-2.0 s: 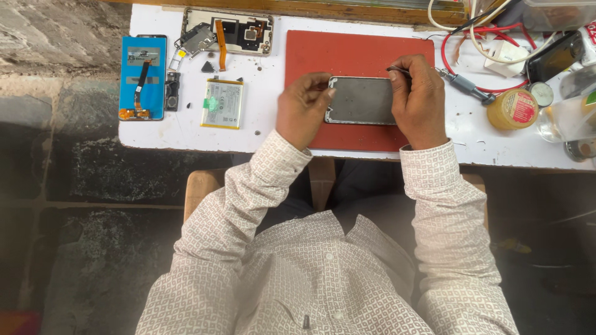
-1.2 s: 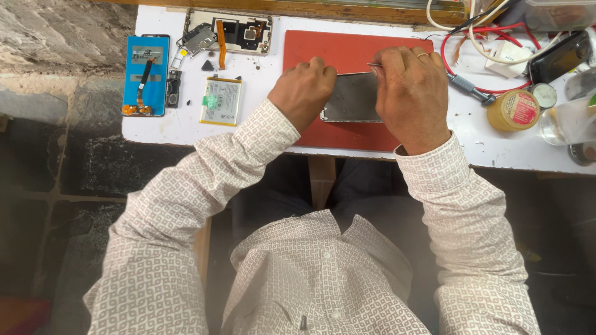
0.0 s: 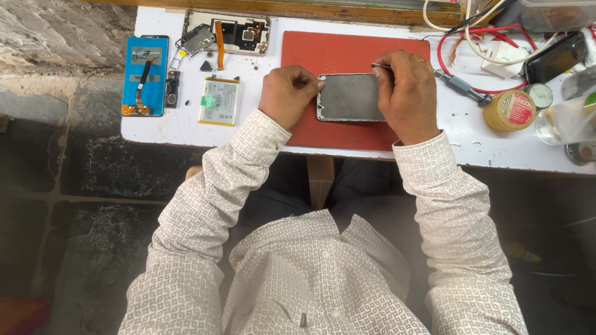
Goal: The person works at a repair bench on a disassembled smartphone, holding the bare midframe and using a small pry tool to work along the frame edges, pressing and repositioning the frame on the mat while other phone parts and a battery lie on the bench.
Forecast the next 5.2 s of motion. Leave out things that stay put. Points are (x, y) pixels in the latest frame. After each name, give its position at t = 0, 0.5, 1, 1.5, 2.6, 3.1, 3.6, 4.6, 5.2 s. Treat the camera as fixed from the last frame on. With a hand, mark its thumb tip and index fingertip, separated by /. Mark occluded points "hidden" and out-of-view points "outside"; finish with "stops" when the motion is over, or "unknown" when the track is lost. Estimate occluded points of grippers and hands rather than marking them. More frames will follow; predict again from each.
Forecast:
silver phone midframe: (359, 98) (358, 98) (357, 98) (359, 97) (366, 101) (367, 102) (367, 102) (360, 116) (256, 69)
small metal pry blade: (381, 65) (376, 66) (373, 67) (381, 65) (328, 90) (335, 87) (357, 83) (398, 82) (441, 107)
left hand: (321, 85)/(313, 86) (312, 87)/(312, 88) (312, 87)/(309, 85) (302, 76)/(299, 78) (331, 108)/(339, 92) (332, 105)/(342, 94) (332, 110)/(340, 91) (342, 123)/(354, 86) (213, 89)/(224, 65)
right hand: (378, 67)/(382, 66) (374, 67)/(378, 65) (371, 69)/(376, 65) (377, 67)/(381, 65) (330, 95)/(331, 88) (334, 91)/(337, 88) (355, 88)/(358, 85) (398, 87)/(400, 83) (431, 102)/(438, 109)

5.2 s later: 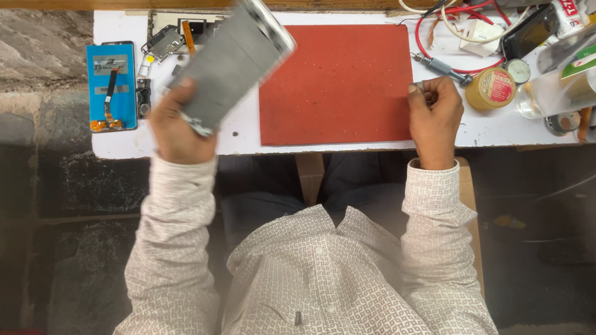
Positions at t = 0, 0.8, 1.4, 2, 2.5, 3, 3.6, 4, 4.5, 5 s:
silver phone midframe: (232, 67) (231, 119) (201, 114) (157, 106) (264, 83) (248, 86) (290, 96) (323, 93) (336, 90) (340, 89)
small metal pry blade: (422, 89) (418, 108) (399, 80) (385, 59) hidden hidden hidden (372, 103) (309, 89) (301, 89)
red work mat: (335, 85) (355, 106) (193, 301) (327, 75) (331, 79) stops
left hand: (189, 92)/(197, 65) (176, 132)/(185, 110) (216, 271)/(233, 243) (102, 134)/(103, 90) (226, 87)/(235, 65) (217, 99)/(227, 63) (272, 105)/(275, 95) (297, 103)/(299, 72) (296, 91)/(312, 70) (301, 102)/(319, 69)
right hand: (412, 85)/(419, 92) (411, 113)/(422, 115) (239, 295)/(231, 296) (379, 61)/(382, 63) (441, 122)/(448, 118) (493, 64)/(490, 63) (505, 48)/(513, 36) (357, 101)/(352, 91) (314, 93)/(313, 85) (307, 92)/(308, 85)

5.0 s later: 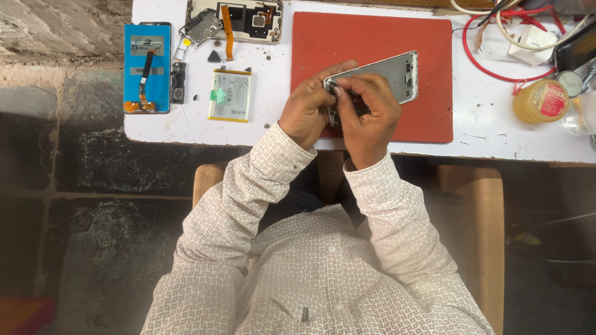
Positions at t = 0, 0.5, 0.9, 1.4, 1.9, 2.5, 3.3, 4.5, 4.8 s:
small metal pry blade: (333, 85) (338, 80) (345, 76) (356, 73) (381, 63) (398, 56) (416, 53) (389, 60) (380, 63)
left hand: (330, 99)/(350, 66) (336, 97)/(356, 67) (337, 96)/(356, 65) (335, 101)/(354, 65) (331, 103)/(351, 67) (330, 103)/(350, 67) (332, 107)/(350, 69) (348, 105)/(358, 72) (347, 104)/(356, 71)
right hand: (339, 88)/(340, 82) (342, 85)/(345, 81) (346, 83)/(349, 78) (357, 77)/(360, 75) (379, 69)/(383, 67) (397, 61)/(399, 59) (415, 57)/(415, 59) (386, 67)/(388, 63) (374, 71)/(378, 66)

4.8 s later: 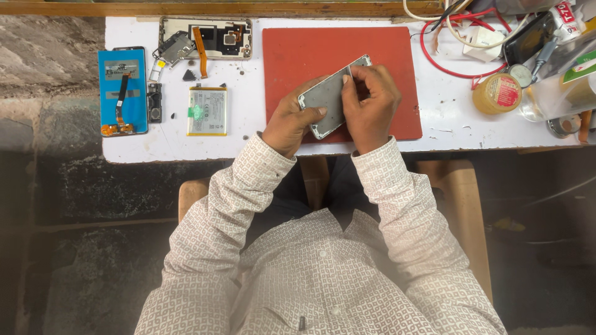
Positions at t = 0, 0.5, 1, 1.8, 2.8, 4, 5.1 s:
silver phone midframe: (342, 96) (341, 94) (340, 96) (339, 96) (330, 103) (337, 101) (342, 115)
small metal pry blade: (349, 71) (339, 78) (329, 97) (350, 90) (332, 78) (341, 77) (378, 79)
left hand: (323, 111)/(329, 79) (321, 102)/(319, 70) (322, 94)/(320, 98) (317, 105)/(312, 81) (305, 94)/(312, 83) (312, 93)/(320, 87) (316, 124)/(311, 115)
right hand: (345, 78)/(348, 73) (340, 83)/(343, 78) (326, 104)/(325, 100) (343, 97)/(343, 90) (339, 84)/(337, 73) (350, 77)/(346, 74) (380, 85)/(382, 79)

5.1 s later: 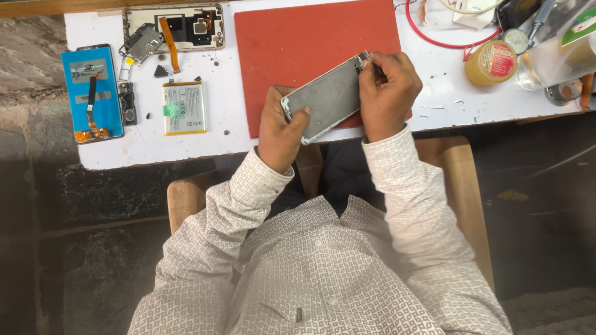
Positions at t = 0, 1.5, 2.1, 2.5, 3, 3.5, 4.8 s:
small metal pry blade: (366, 56) (338, 34) (335, 35) (337, 35) (328, 50) (332, 44) (325, 54)
left hand: (305, 109)/(299, 99) (307, 53)/(333, 29) (307, 55)/(335, 42) (309, 54)/(337, 41) (309, 52)/(338, 33) (311, 52)/(340, 45) (308, 57)/(336, 39)
right hand: (368, 62)/(369, 55) (340, 41)/(343, 33) (337, 41)/(338, 32) (339, 39)/(339, 30) (331, 53)/(332, 44) (337, 49)/(336, 35) (333, 54)/(333, 47)

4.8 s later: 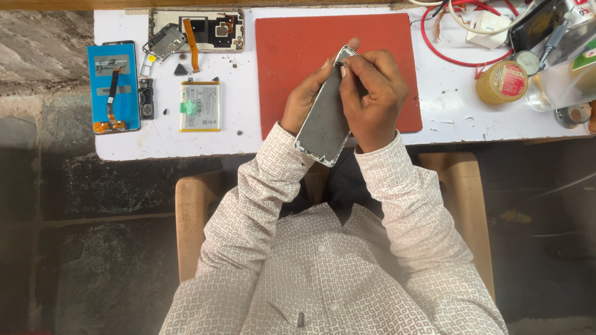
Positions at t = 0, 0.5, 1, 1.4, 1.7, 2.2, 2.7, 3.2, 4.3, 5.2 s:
silver phone midframe: (332, 106) (331, 105) (330, 102) (332, 103) (333, 103) (332, 104) (331, 104) (333, 103) (343, 96) (357, 73)
small metal pry blade: (340, 64) (332, 72) (330, 71) (339, 60) (339, 60) (338, 64) (335, 68) (322, 88) (369, 48) (341, 65)
left hand: (322, 66)/(350, 51) (323, 60)/(354, 46) (320, 55)/(354, 43) (322, 57)/(355, 43) (323, 59)/(355, 44) (324, 58)/(354, 42) (322, 58)/(354, 42) (318, 58)/(351, 39) (317, 55)/(360, 66) (322, 59)/(349, 68)
right hand: (347, 65)/(347, 59) (338, 73)/(339, 66) (335, 74)/(336, 66) (344, 64)/(345, 54) (343, 65)/(344, 55) (343, 67)/(344, 60) (339, 73)/(340, 64) (327, 97)/(326, 87) (373, 57)/(373, 55) (343, 70)/(346, 65)

